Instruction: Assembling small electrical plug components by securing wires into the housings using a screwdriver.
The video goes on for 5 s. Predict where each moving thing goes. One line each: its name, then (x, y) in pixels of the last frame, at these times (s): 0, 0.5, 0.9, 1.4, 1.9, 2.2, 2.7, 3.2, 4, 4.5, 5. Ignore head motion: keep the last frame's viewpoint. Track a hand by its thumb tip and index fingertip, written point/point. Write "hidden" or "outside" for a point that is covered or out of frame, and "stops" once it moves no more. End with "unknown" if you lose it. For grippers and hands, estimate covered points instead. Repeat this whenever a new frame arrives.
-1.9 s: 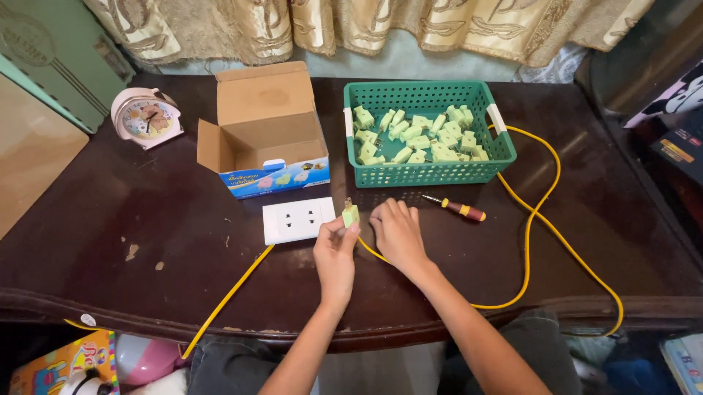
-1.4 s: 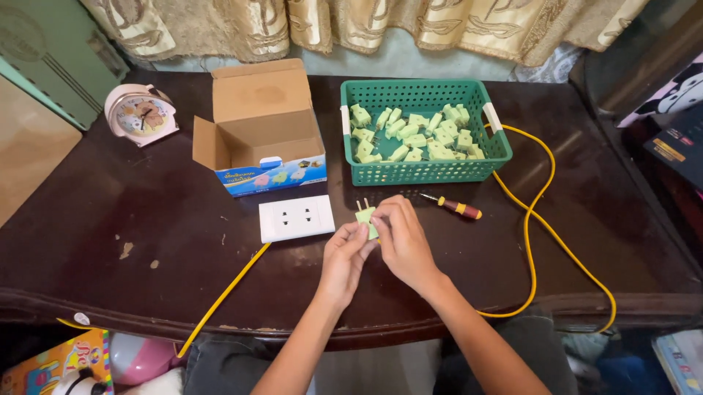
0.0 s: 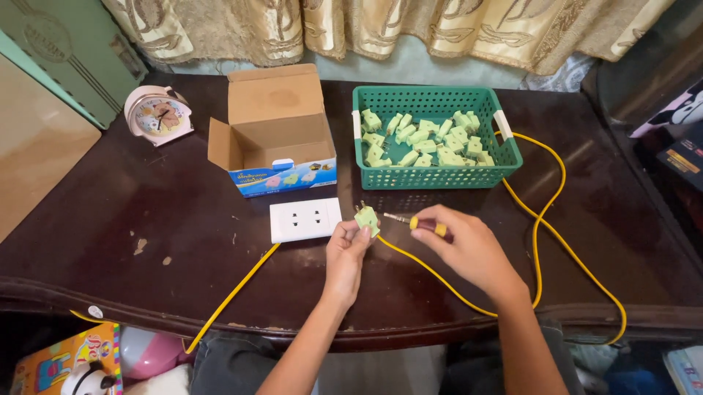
light green plug with yellow cord: (367, 221) (370, 221) (371, 222) (377, 226) (381, 230) (383, 231) (383, 231) (383, 231) (378, 226) (374, 224) (369, 223)
red and yellow screwdriver: (423, 225) (412, 234) (411, 235) (413, 244) (416, 242) (419, 246) (418, 248) (418, 247) (412, 241) (407, 246) (400, 245)
left hand: (367, 226)/(367, 223) (371, 230)/(370, 224) (373, 232)/(370, 227) (379, 237)/(375, 232) (383, 240)/(380, 234) (385, 240)/(382, 236) (385, 241)/(382, 238) (384, 240)/(382, 236) (377, 238)/(379, 222) (373, 237)/(373, 219) (371, 234)/(367, 209)
right hand: (419, 235)/(416, 219) (407, 243)/(406, 234) (407, 242)/(406, 236) (405, 235)/(400, 232) (407, 243)/(409, 245) (411, 233)/(407, 240) (401, 256)/(416, 244) (411, 235)/(413, 251) (403, 236)/(408, 255) (393, 253)/(404, 246) (389, 235)/(389, 246)

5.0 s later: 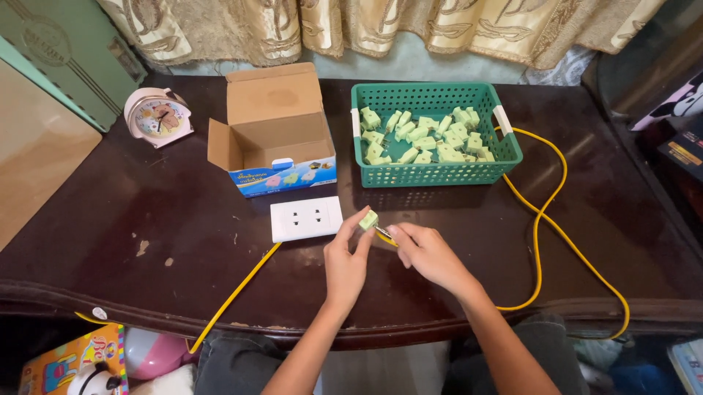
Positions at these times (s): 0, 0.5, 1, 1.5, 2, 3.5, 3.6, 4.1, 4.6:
right hand: (390, 233)/(390, 243) (390, 233)/(393, 253) (386, 245)/(391, 246) (379, 244)/(385, 246) (386, 222)/(385, 258) (386, 231)/(381, 254) (388, 233)/(383, 250) (377, 250)/(384, 248) (395, 247)/(402, 236)

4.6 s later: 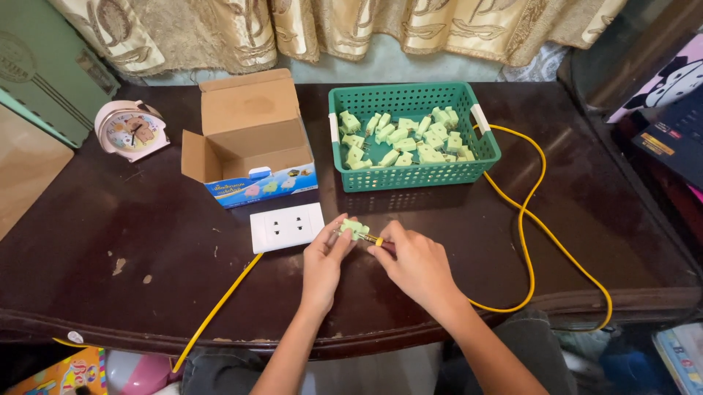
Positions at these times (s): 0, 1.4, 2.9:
light green plug with yellow cord: (354, 229) (346, 227) (336, 224)
red and yellow screwdriver: (388, 246) (378, 253) (411, 216)
left hand: (348, 232)/(347, 214) (342, 236)/(343, 215) (331, 223)/(327, 212)
right hand: (377, 252)/(384, 240) (367, 234)/(366, 255) (364, 231)/(369, 229)

